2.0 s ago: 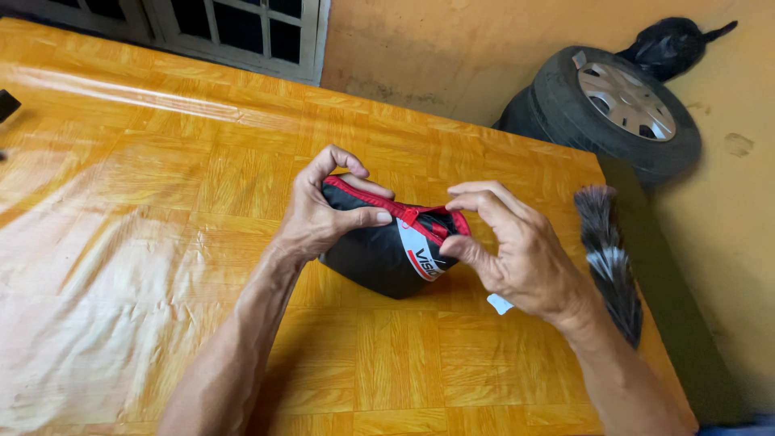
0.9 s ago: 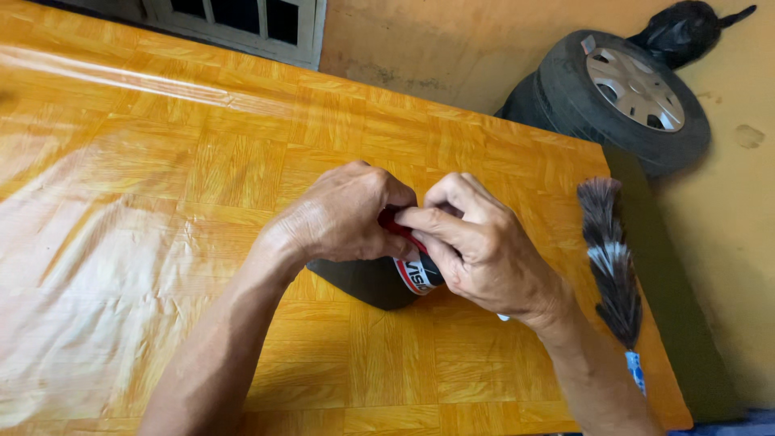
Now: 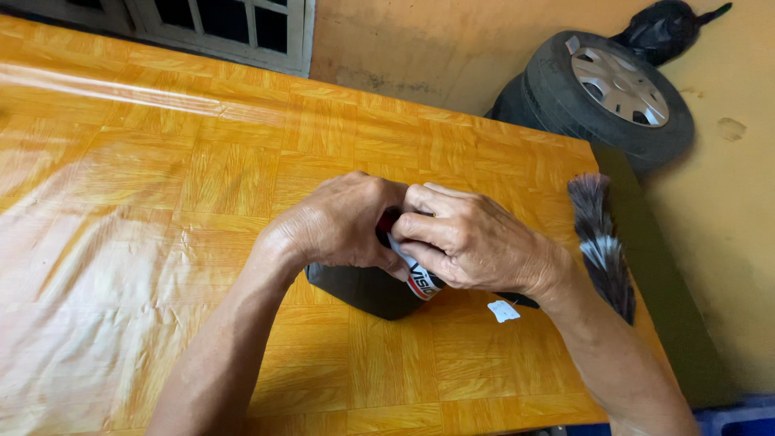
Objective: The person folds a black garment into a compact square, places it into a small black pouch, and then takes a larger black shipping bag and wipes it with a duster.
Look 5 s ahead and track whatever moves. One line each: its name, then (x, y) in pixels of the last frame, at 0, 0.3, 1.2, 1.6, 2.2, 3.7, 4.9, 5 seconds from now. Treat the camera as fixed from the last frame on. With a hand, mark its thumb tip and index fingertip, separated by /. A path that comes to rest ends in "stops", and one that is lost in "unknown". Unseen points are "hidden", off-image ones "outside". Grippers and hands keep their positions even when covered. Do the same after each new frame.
black zip pouch with VISION label: (375, 276) (382, 273) (386, 270) (396, 264) (383, 263) (395, 211) (407, 241) (411, 248)
left hand: (406, 288)/(400, 239) (413, 265)/(402, 241) (409, 253)/(406, 243) (412, 202)/(385, 214) (395, 193)/(368, 211) (401, 211)/(400, 181) (402, 199)/(386, 204) (404, 203)/(407, 208)
right hand: (398, 251)/(398, 246) (409, 238)/(409, 230) (473, 237)/(454, 250) (483, 208)/(472, 195) (390, 226)/(408, 189) (404, 177)/(411, 167) (445, 174)/(431, 198) (439, 171)/(411, 202)

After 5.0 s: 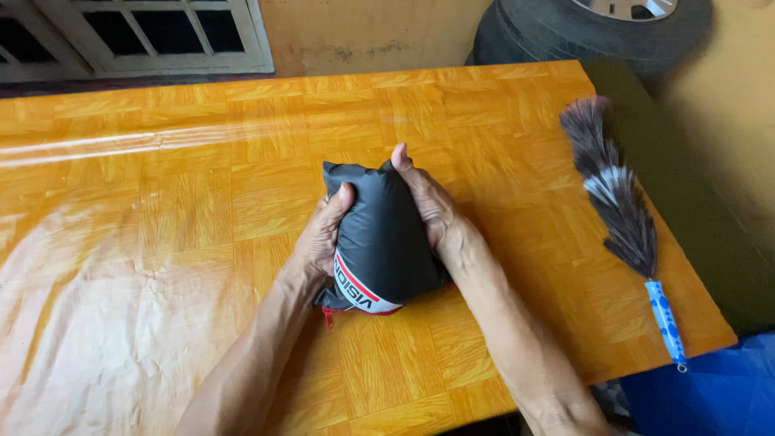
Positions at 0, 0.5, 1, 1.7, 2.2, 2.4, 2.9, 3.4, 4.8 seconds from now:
black zip pouch with VISION label: (381, 237) (363, 193) (368, 224) (352, 221) (354, 217) (361, 220) (351, 190) (362, 213) (371, 218)
left hand: (361, 192)/(371, 194) (357, 165)/(332, 169) (376, 216)/(306, 140) (354, 200)/(345, 169) (359, 199)/(346, 172) (363, 198)/(345, 165) (322, 171)/(344, 159) (357, 194)/(350, 164) (347, 163)/(278, 119)
right hand: (386, 149)/(372, 188) (372, 163)/(388, 169) (391, 152)/(425, 125) (347, 192)/(361, 166) (348, 190)/(361, 168) (377, 173)/(397, 158) (391, 162)/(383, 147) (363, 196)/(372, 161) (407, 146)/(440, 120)

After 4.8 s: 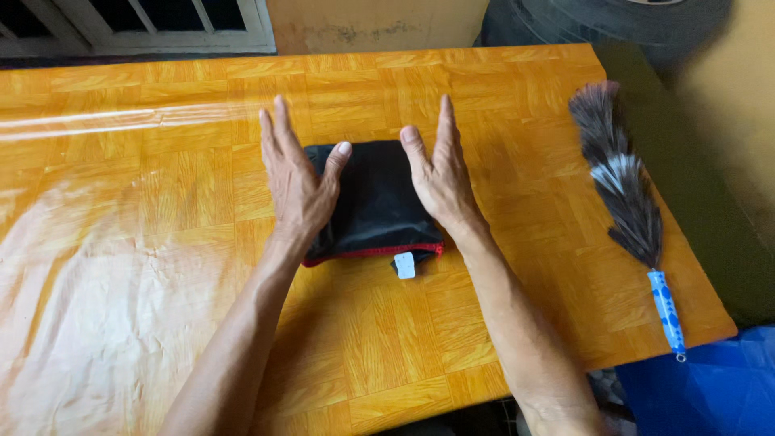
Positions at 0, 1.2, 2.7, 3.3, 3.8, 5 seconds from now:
black zip pouch with VISION label: (372, 202) (369, 209) (340, 214) outside outside hidden
left hand: (349, 145)/(279, 97) (364, 169)/(352, 192) (294, 216)/(278, 209) outside outside unknown
right hand: (411, 128)/(445, 102) (367, 177)/(381, 144) (382, 147)/(386, 169) outside outside (372, 358)/(369, 313)

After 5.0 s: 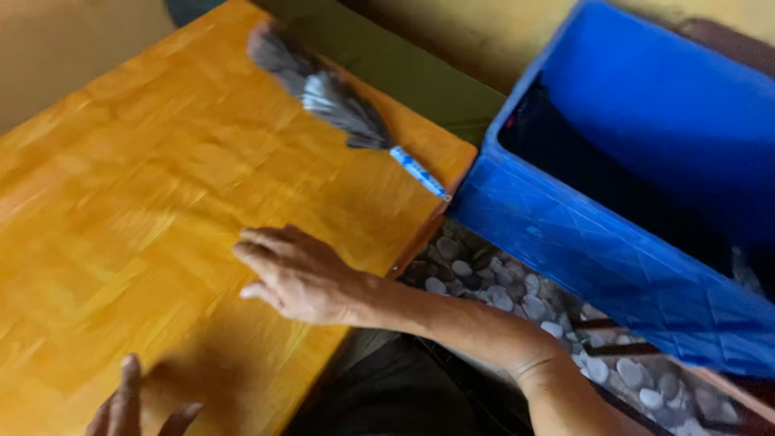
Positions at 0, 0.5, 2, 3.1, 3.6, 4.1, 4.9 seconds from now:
folded black garment with silver stripe: (605, 182) (605, 182) outside outside outside (578, 71) (68, 161)
right hand: (253, 302)/(243, 255) (629, 174)/(632, 173) (651, 243)/(648, 245) (683, 267)/(686, 272) (648, 232)/(656, 222) (606, 188)/(612, 186) (183, 171)/(203, 133)

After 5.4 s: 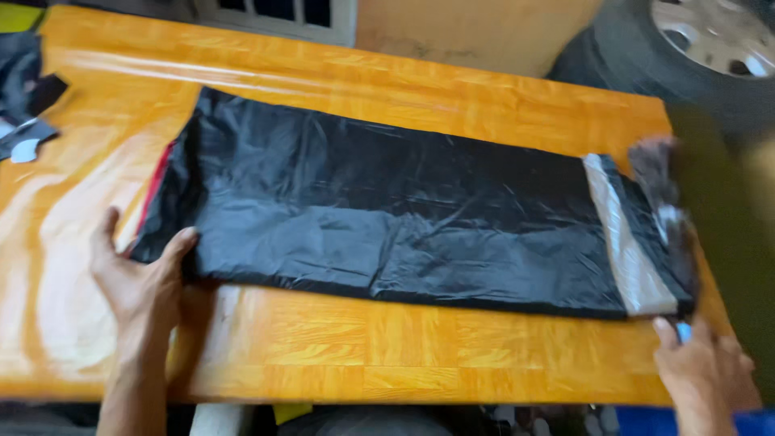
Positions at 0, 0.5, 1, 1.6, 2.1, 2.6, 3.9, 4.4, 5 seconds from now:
folded black garment with silver stripe: (406, 212) (409, 194) (409, 194) (409, 194) (409, 194) (409, 194) (391, 207) (399, 198) (423, 155)
feather duster with blue handle: (672, 230) (730, 193) (542, 215) (459, 207) (353, 134) (300, 191) (712, 229) stops
left hand: (189, 235)/(114, 218) (364, 304)/(375, 251) (374, 298)/(391, 255) (371, 285)/(358, 222) (377, 291)/(353, 218) (374, 301)/(343, 230) (316, 181)/(314, 100) (314, 164)/(309, 124) (292, 211)/(297, 214)
right hand: (666, 326)/(691, 344) (673, 313)/(704, 279) (586, 350)/(566, 290) (522, 337)/(498, 282) (403, 235)/(383, 207) (420, 286)/(386, 258) (566, 199)/(577, 155) (521, 171)/(520, 159) (536, 219)/(533, 235)

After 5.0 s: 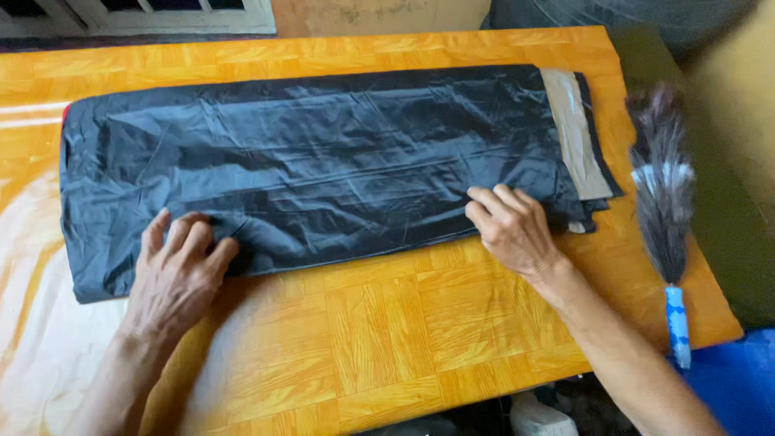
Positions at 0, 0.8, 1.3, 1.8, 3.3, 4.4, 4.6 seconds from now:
folded black garment with silver stripe: (333, 170) (330, 193) (330, 193) (330, 193) (330, 193) (362, 193) (342, 200)
feather duster with blue handle: (664, 200) (665, 165) (624, 177) (306, 195) (633, 197) (583, 269) (593, 262)
left hand: (214, 254)/(221, 255) (323, 264)/(306, 213) (322, 265)/(306, 214) (326, 263)/(286, 215) (335, 302)/(324, 241) (283, 223)/(301, 204) (270, 156)/(288, 130)
right hand: (484, 202)/(484, 219) (621, 287)/(639, 231) (615, 272)/(621, 219) (414, 244)/(377, 225) (638, 289)/(643, 247) (578, 300)/(573, 253) (612, 318)/(610, 278)

